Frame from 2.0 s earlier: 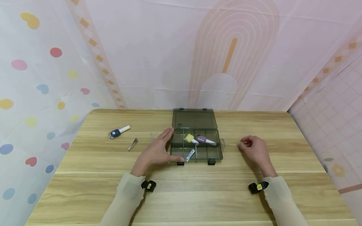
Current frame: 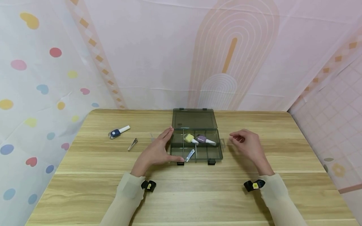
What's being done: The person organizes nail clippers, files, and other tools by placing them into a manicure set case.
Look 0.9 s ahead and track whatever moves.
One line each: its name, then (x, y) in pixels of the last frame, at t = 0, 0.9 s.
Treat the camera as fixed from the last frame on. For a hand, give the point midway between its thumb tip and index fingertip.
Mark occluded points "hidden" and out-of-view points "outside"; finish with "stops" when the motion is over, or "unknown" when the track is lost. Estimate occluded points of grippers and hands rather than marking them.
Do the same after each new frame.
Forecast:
right hand: (221, 137) (202, 136)

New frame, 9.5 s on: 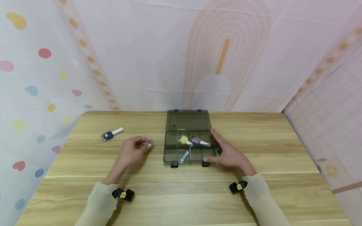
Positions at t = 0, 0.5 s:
silver nail clipper: (150, 143) (159, 141)
left hand: (141, 144) (149, 143)

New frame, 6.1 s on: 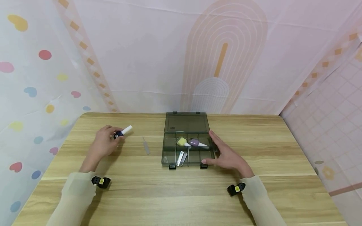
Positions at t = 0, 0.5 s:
blue nail polish bottle with white cap: (123, 132) (131, 132)
left hand: (116, 134) (123, 133)

